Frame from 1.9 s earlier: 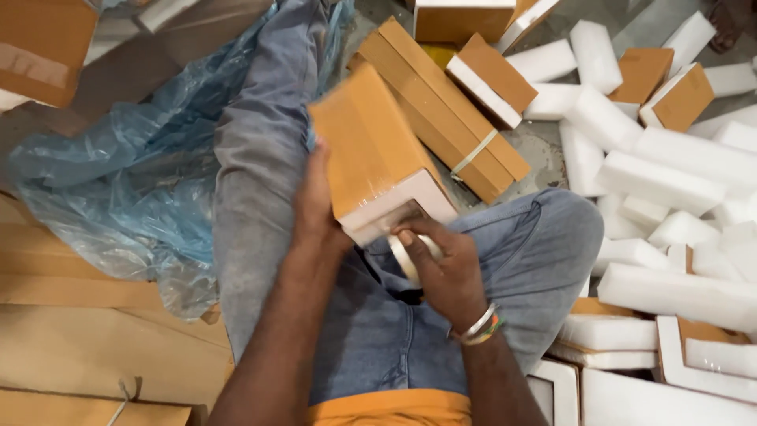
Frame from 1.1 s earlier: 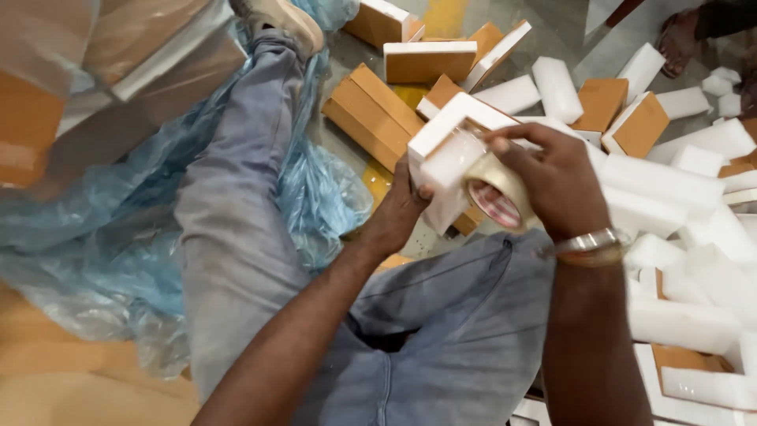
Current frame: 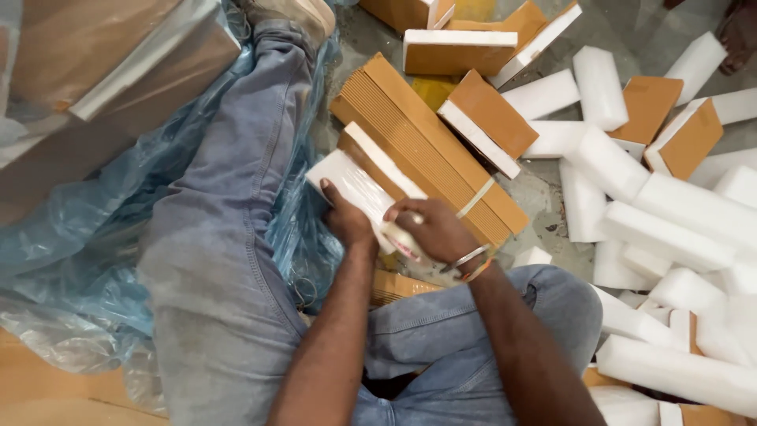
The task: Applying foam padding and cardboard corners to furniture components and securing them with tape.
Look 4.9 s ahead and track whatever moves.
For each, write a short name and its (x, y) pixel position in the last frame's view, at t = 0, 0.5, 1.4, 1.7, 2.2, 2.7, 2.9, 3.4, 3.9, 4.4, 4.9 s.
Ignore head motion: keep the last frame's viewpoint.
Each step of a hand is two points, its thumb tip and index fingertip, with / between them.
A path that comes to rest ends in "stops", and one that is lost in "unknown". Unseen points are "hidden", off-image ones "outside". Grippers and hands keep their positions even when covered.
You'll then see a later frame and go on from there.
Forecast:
roll of clear tape: (408, 240) (407, 252) hidden hidden (409, 269) (450, 231) (436, 229) (422, 226) (470, 227) (464, 240) (443, 240)
foam-lined cardboard corner with foam block: (364, 183) (362, 196) (357, 196) (360, 205) (364, 201) (368, 208) (369, 206) (376, 209) (415, 203) (447, 162) hidden
left hand: (327, 180)/(357, 191) (322, 191)/(344, 204) (395, 216)/(399, 210) (398, 217)/(404, 211) (403, 217)/(404, 216) (404, 229)/(406, 217) (409, 231)/(409, 208) (368, 196)/(322, 190) (373, 183)/(343, 172) (382, 180)/(361, 167) outside
right hand: (398, 217)/(391, 218) (396, 230)/(394, 231) (399, 219)/(409, 212) (397, 224)/(418, 224) (379, 296)/(386, 295) (453, 212)/(450, 214) (439, 207)/(447, 205) (420, 209)/(427, 209) (477, 210)/(485, 202) (484, 218)/(483, 208) (445, 227)/(447, 216)

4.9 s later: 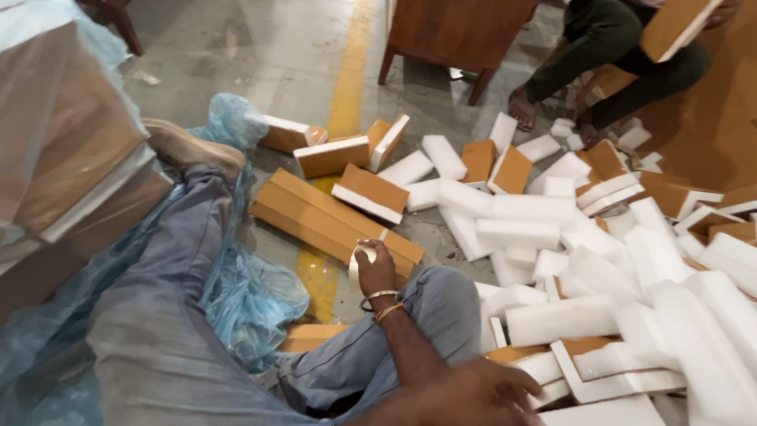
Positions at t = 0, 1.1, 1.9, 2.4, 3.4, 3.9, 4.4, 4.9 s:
roll of clear tape: (361, 263) (400, 187) (302, 241) (297, 241) (291, 248) (280, 246) (292, 255) (289, 251)
foam-lined cardboard corner: (370, 193) (367, 175) (374, 172) (374, 172) (374, 172) (366, 176) (364, 184) (307, 237)
left hand: (517, 420)/(537, 396) (325, 264)/(322, 269) (291, 246)/(279, 235) (282, 239)/(284, 233) (280, 240)/(281, 237) (290, 250)/(289, 242) (294, 256)/(293, 251) (284, 248)/(281, 245)
right hand: (358, 251)/(359, 244) (371, 208)/(378, 183) (283, 274)/(284, 218) (360, 239)/(384, 191) outside/(731, 208) (381, 196)/(393, 190) (380, 201)/(392, 207) (335, 225)/(340, 207)

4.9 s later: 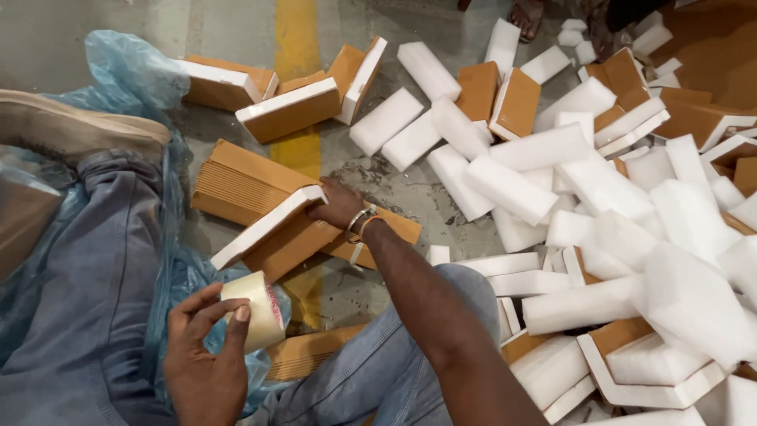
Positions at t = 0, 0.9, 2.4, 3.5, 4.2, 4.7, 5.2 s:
roll of clear tape: (253, 310) (253, 318) (268, 323) (296, 328) (262, 325) (270, 317) (282, 318)
foam-lined cardboard corner: (278, 234) (302, 215) (285, 234) (307, 213) stops
white foam block: (700, 298) (700, 298) (700, 298) (700, 309) (350, 253) (312, 226) (316, 230)
left hand: (245, 310)/(241, 303) (233, 304)/(227, 299) (239, 309)/(233, 301) (269, 317)/(264, 308) (229, 304)/(233, 299) (265, 297)/(263, 298) (273, 300)/(272, 304)
right hand: (310, 216)/(312, 190) (339, 211)/(351, 182) (334, 232)/(338, 193) (621, 297)/(699, 283) (427, 217)/(407, 211) (385, 255)/(374, 223) (376, 251)/(367, 219)

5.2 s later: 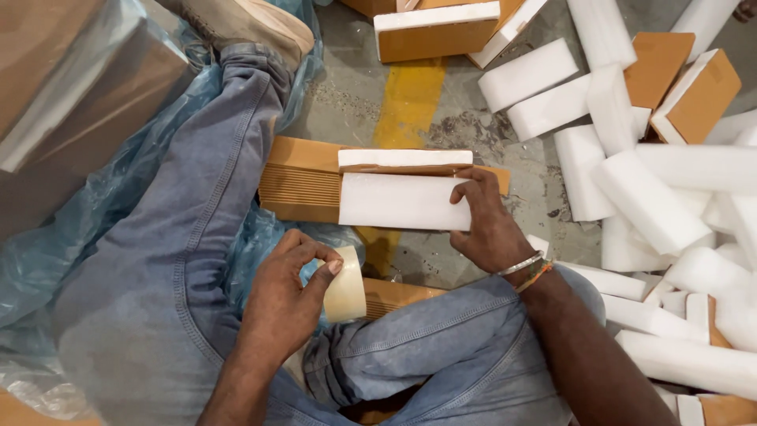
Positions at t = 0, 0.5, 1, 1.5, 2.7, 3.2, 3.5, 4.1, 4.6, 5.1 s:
roll of clear tape: (342, 284) (346, 298) (371, 310) (331, 266) (350, 286) (427, 259) (518, 221) (489, 201) (465, 192) (467, 204)
foam-lined cardboard corner: (405, 168) (405, 168) (405, 168) (405, 168) (405, 168) (405, 168) (405, 168) (405, 168) (387, 161) (390, 162)
white foam block: (405, 201) (400, 202) (395, 202) (397, 200) (386, 200) stops
left hand: (338, 263)/(335, 264) (346, 269)/(343, 272) (367, 275)/(363, 278) (325, 233)/(327, 237) (338, 243)/(332, 238) (303, 194)/(302, 194) (251, 171)/(255, 174) (299, 185)/(261, 177) (319, 182)/(291, 186) (320, 184)/(263, 186)
right hand: (456, 236)/(458, 198) (443, 231)/(476, 172) (441, 229)/(465, 175) (439, 197)/(451, 190) (450, 191)/(474, 173) (431, 267)/(427, 190) (530, 183)/(522, 178) (492, 177)/(496, 183) (444, 193)/(464, 175) (445, 193)/(446, 145)

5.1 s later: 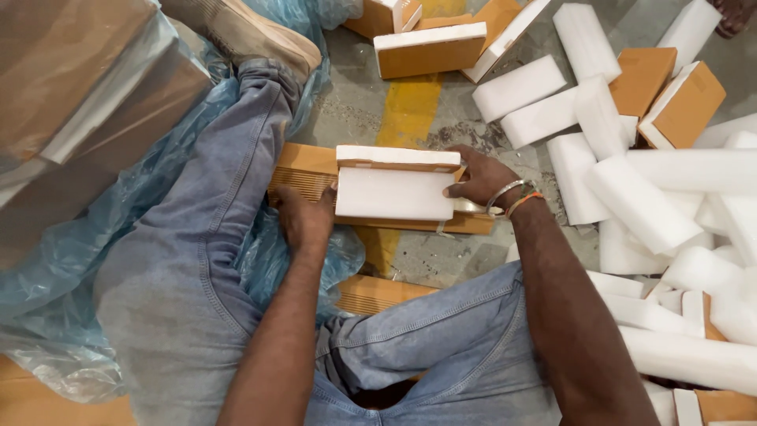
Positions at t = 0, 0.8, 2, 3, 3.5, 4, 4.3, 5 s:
roll of clear tape: (470, 206) (478, 214) outside outside outside (398, 358) (362, 412) outside
foam-lined cardboard corner: (397, 167) (401, 180) outside outside outside outside (285, 398) (339, 417)
white foam block: (394, 194) (395, 206) outside outside outside (307, 392) (252, 343) outside
left hand: (334, 189)/(282, 191) (332, 176)/(350, 183) (354, 339)/(374, 282) (302, 397)/(344, 349) outside/(341, 395) (362, 362)/(340, 317) (313, 304)/(314, 284) (309, 297)/(331, 266)
right hand: (448, 195)/(448, 153) (454, 204)/(453, 166) outside/(586, 385) (565, 422)/(520, 407) outside/(515, 369) (451, 334)/(417, 292) (366, 375)/(346, 358) outside

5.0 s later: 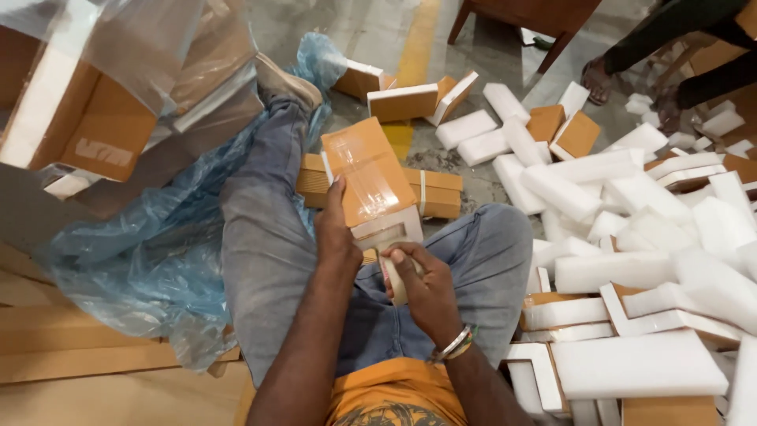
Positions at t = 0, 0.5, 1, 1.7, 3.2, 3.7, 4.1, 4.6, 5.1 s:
roll of clear tape: (400, 272) (427, 273) (467, 276) (457, 267) (523, 344) (531, 379) (536, 401) (505, 235) (527, 220)
foam-lined cardboard corner: (369, 180) (404, 183) (436, 192) (452, 184) (465, 223) (465, 237) (452, 226) (418, 225) (460, 184)
white foam block: (378, 237) (400, 237) (418, 236) (415, 218) (433, 244) (432, 259) (425, 254) (405, 254) (432, 218)
left hand: (338, 180)/(348, 176) (356, 181)/(387, 173) (382, 240)/(394, 171) (417, 183)/(394, 197) (529, 296)/(534, 282) (518, 321)/(516, 320) (503, 292)/(501, 292) (468, 299)/(467, 289) (473, 351)/(484, 342)
right hand: (396, 254)/(383, 255) (415, 254)/(407, 254) (475, 240)/(452, 244) (475, 228)/(455, 231) (515, 305)/(522, 289) (520, 335)/(524, 340) (507, 415)/(498, 398) (469, 246)/(501, 211) (493, 221)/(523, 198)

